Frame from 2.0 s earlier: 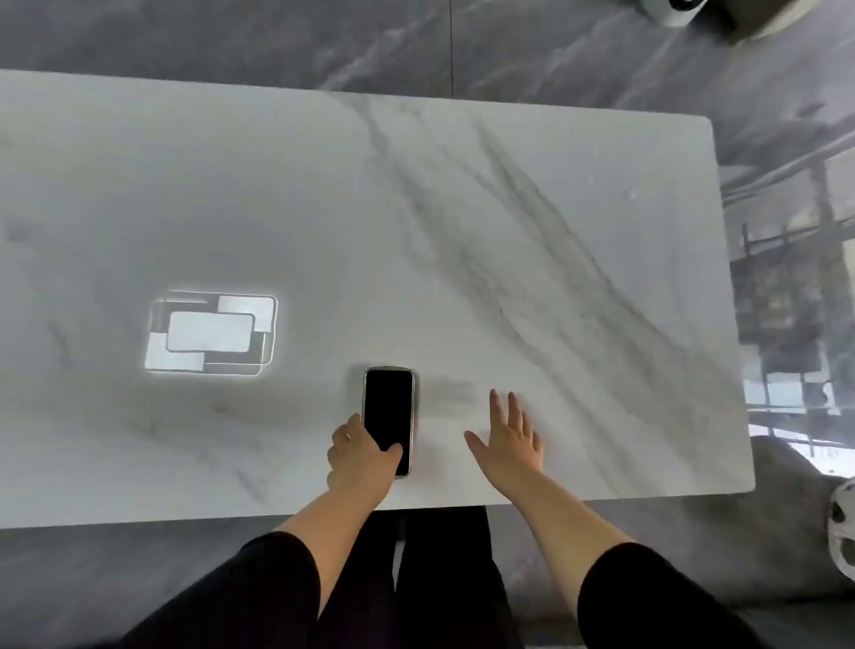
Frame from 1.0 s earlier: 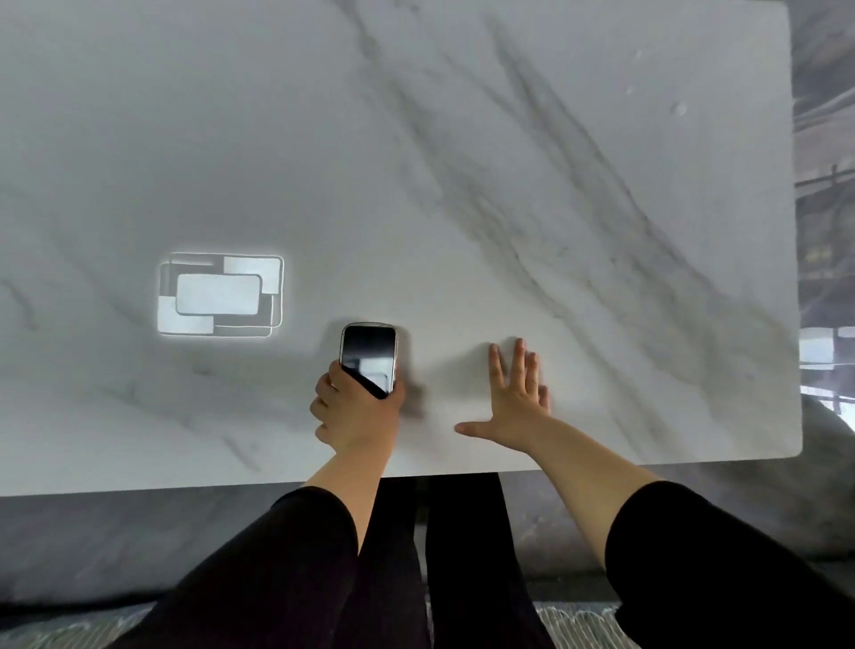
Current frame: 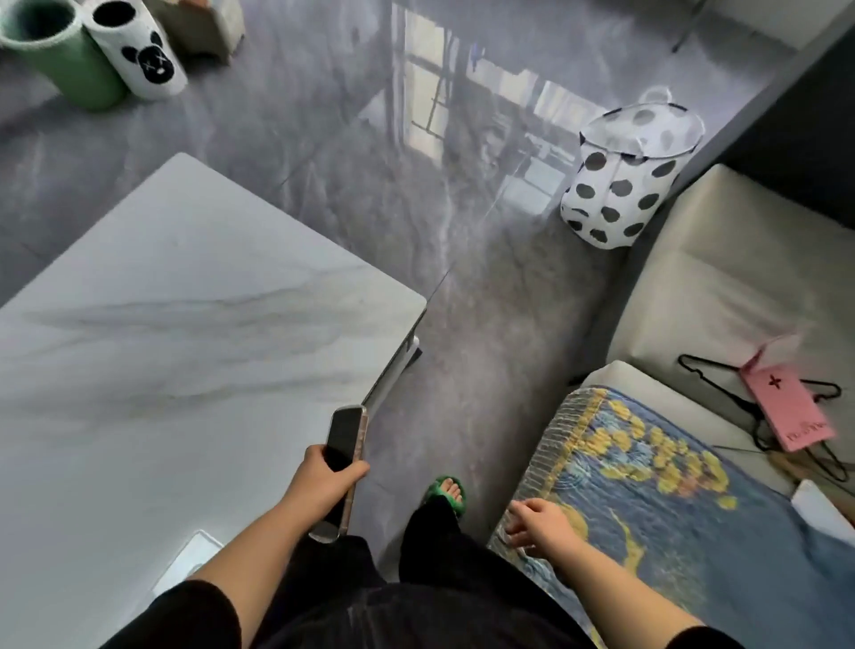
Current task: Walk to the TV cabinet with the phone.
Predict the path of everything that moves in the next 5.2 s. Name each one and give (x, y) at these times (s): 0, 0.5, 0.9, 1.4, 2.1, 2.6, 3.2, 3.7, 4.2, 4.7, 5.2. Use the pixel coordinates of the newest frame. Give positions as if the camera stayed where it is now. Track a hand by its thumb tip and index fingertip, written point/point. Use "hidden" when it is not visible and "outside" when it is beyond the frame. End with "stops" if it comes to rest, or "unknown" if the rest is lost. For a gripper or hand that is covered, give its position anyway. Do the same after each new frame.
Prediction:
black smartphone in clear case: (339, 471) (409, 313) (435, 202) (414, 115) (236, 77) (84, 16) outside outside outside outside outside
left hand: (368, 464)/(337, 454) (431, 314)/(403, 310) (456, 200)/(436, 212) (425, 107)/(417, 133) (243, 76)/(254, 97) (95, 18)/(108, 39) outside outside outside outside outside
right hand: (516, 506)/(513, 524) (543, 309)/(539, 316) (565, 216)/(563, 225) (507, 107)/(511, 106) (317, 25)/(321, 34) outside outside outside outside outside outside

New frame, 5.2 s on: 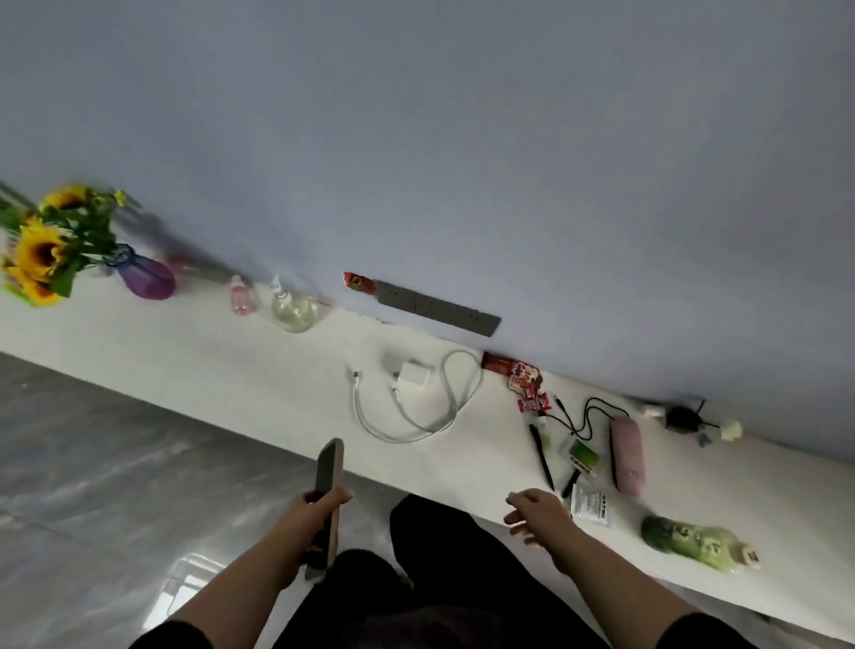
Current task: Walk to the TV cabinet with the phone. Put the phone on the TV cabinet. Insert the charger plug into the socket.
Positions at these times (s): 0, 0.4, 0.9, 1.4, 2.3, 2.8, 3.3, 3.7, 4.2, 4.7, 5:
black smartphone in clear case: (325, 507) (280, 405) (316, 390) (337, 387) stops
white charger plug: (414, 376) (414, 376) (414, 376) (414, 376) (414, 376) (421, 374) (431, 383) (465, 351) (470, 338) stops
left hand: (354, 497)/(341, 512) (309, 404)/(293, 417) (334, 399)/(310, 392) (354, 403)/(323, 380) (413, 378)/(397, 382) (431, 365)/(402, 383) (439, 385)/(438, 386) (471, 349)/(472, 354) (478, 335)/(475, 342) (484, 329)/(477, 338) (483, 327)/(477, 331)
right hand: (511, 499)/(507, 511) (420, 402)/(417, 410) (417, 448)/(431, 447) (381, 428)/(447, 430) (411, 432)/(471, 414) stops

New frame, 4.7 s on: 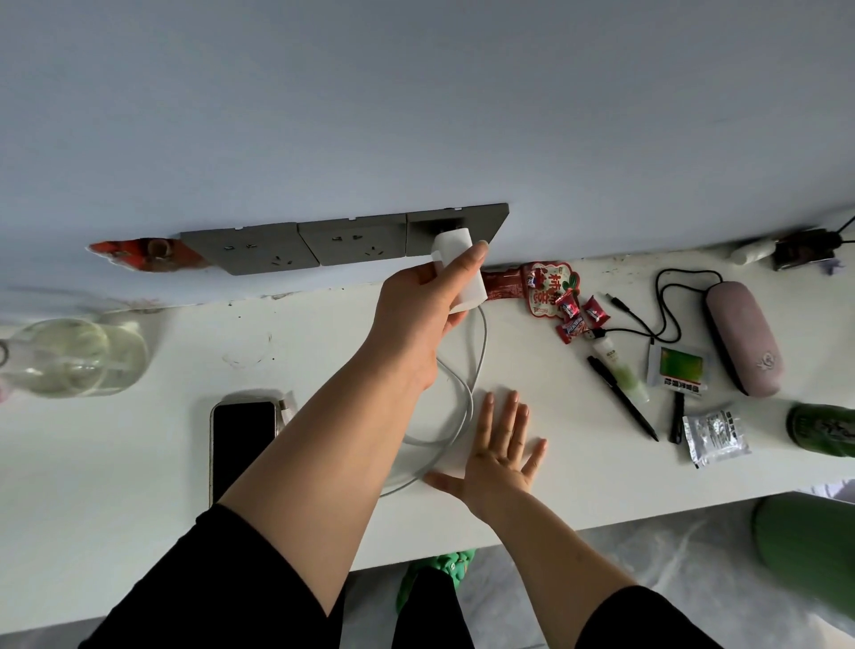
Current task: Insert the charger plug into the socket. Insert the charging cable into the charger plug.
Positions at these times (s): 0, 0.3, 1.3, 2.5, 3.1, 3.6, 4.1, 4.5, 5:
left hand: (482, 244)/(472, 268) (478, 241)/(464, 253) (469, 275)/(474, 284) (451, 346)/(431, 321) (320, 466)/(303, 456) (338, 437)/(309, 415) (374, 410)/(370, 412) (385, 409)/(380, 411) (324, 457)/(297, 455)

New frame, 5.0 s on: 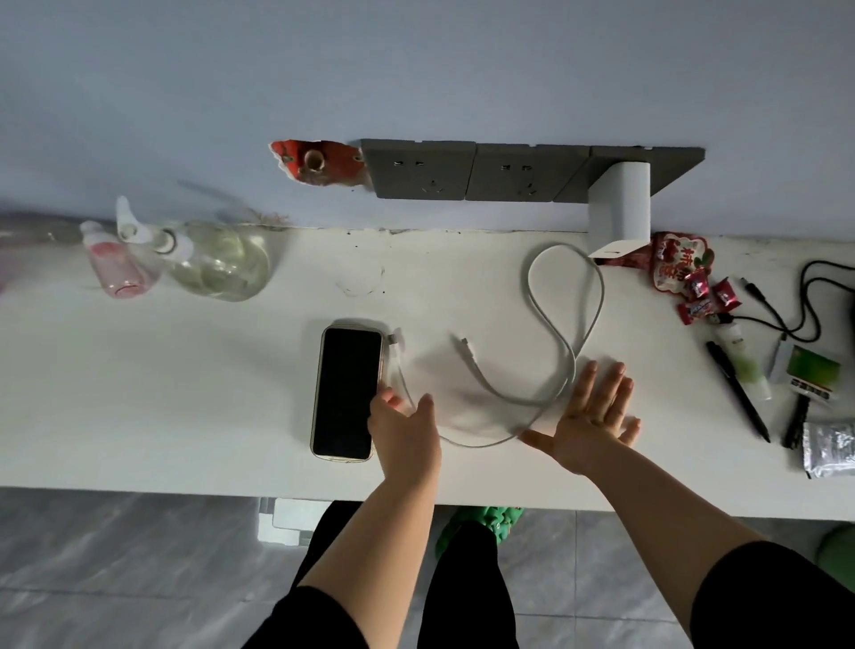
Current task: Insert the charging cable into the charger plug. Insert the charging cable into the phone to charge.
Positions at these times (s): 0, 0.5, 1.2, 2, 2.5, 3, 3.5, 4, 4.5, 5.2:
white charging cable: (574, 359) (581, 359) (563, 384) (574, 365) (577, 366) (588, 367) (588, 364) (580, 358) (573, 352) (563, 401)
left hand: (424, 393)/(394, 388) (442, 338)/(458, 332) (598, 303)/(620, 311) (610, 270)/(628, 281) (613, 272)/(629, 282) (604, 263)/(626, 274) (604, 257)/(625, 262) (617, 265)/(632, 278) (497, 400)/(490, 413) (455, 410)/(464, 411)
right hand: (505, 429)/(593, 365) (505, 429)/(594, 364) (520, 434)/(598, 364) (519, 434)/(598, 367) (520, 433)/(598, 368) (522, 434)/(599, 368) (521, 435)/(594, 368) (519, 432)/(597, 368) (519, 433)/(598, 368) (559, 464)/(571, 411)

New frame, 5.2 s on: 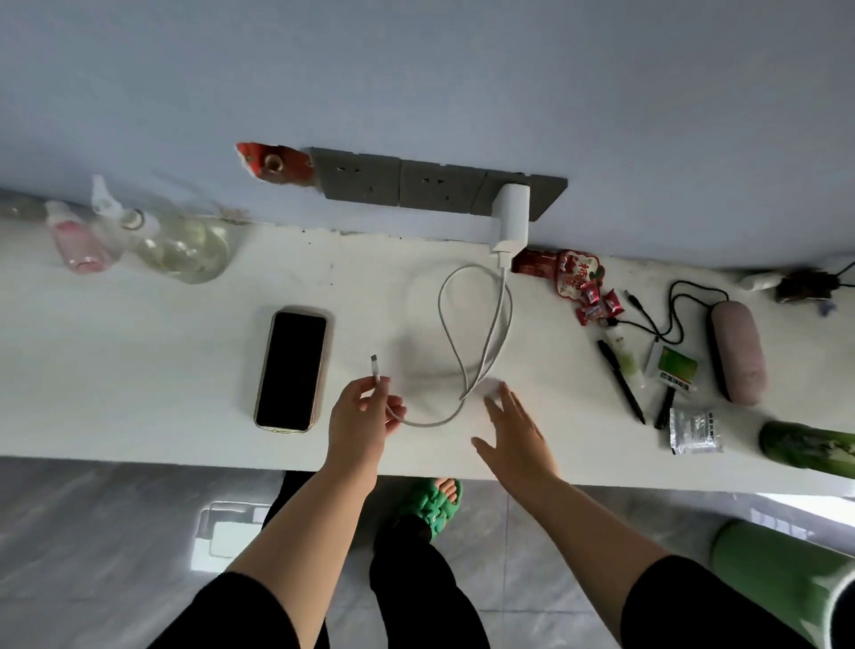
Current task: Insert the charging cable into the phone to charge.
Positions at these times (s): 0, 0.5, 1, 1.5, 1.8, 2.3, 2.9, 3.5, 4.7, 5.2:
black smartphone in clear case: (291, 371) (291, 371) (286, 363) (305, 328) (327, 288) (377, 273) (417, 274) (424, 270) (273, 351) (257, 318)
white charging cable: (474, 377) (428, 373) (416, 383) (353, 430) (367, 448) (436, 417) (425, 386) (425, 385) (410, 456) (410, 456)
left hand: (383, 381)/(390, 382) (237, 405)/(251, 403) (218, 414)/(233, 411) (192, 395)/(219, 393) (227, 428)/(259, 455) (313, 432)/(363, 464) (365, 429)/(413, 463) (369, 413)/(411, 436) (184, 330)/(257, 324) (202, 303)/(239, 295)
right hand: (473, 435)/(487, 394) (284, 357)/(296, 353) (259, 362)/(301, 359) (286, 319)/(284, 316) (382, 216)/(305, 239) (461, 182)/(341, 212) (502, 193)/(369, 214) (511, 229)/(380, 225) (328, 314)/(294, 332) (307, 289)/(280, 309)

